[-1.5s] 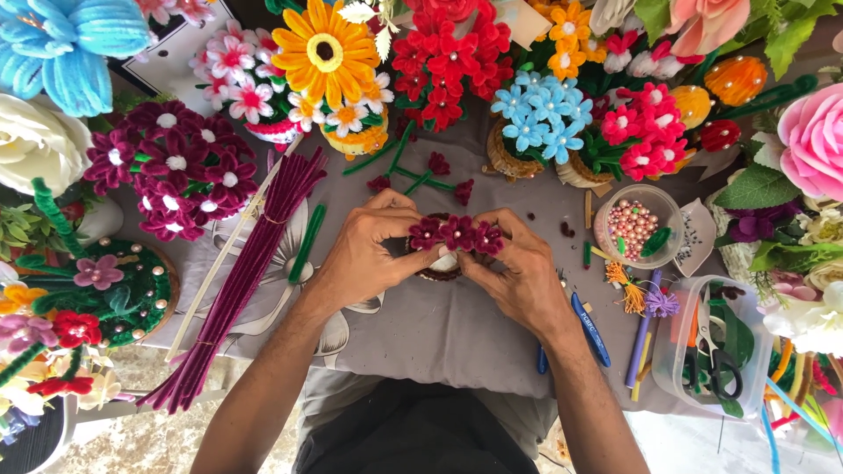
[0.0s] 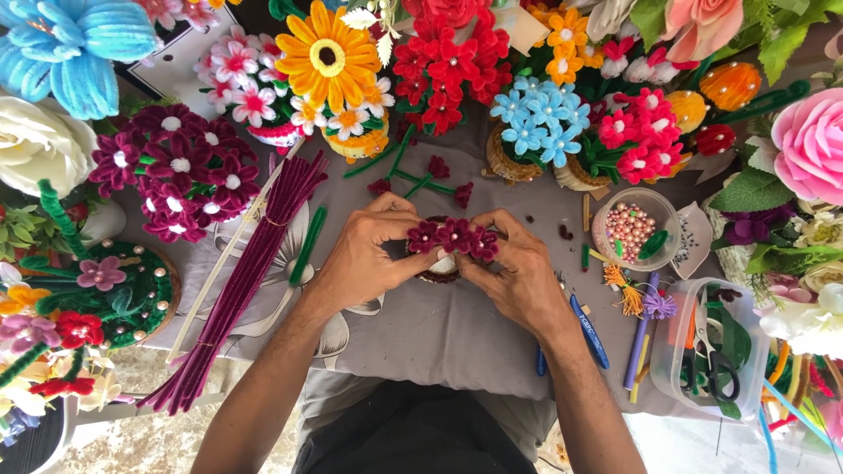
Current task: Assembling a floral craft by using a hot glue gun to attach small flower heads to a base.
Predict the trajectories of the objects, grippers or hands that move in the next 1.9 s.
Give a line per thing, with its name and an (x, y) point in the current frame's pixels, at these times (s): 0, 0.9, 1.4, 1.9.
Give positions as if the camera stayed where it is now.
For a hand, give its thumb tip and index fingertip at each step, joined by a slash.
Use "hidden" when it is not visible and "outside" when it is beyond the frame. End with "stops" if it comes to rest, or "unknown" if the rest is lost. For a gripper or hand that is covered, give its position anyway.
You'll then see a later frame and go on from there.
left hand: (442, 247)/(427, 258) (443, 249)/(430, 256) (444, 250)/(435, 256) (444, 253)/(444, 243)

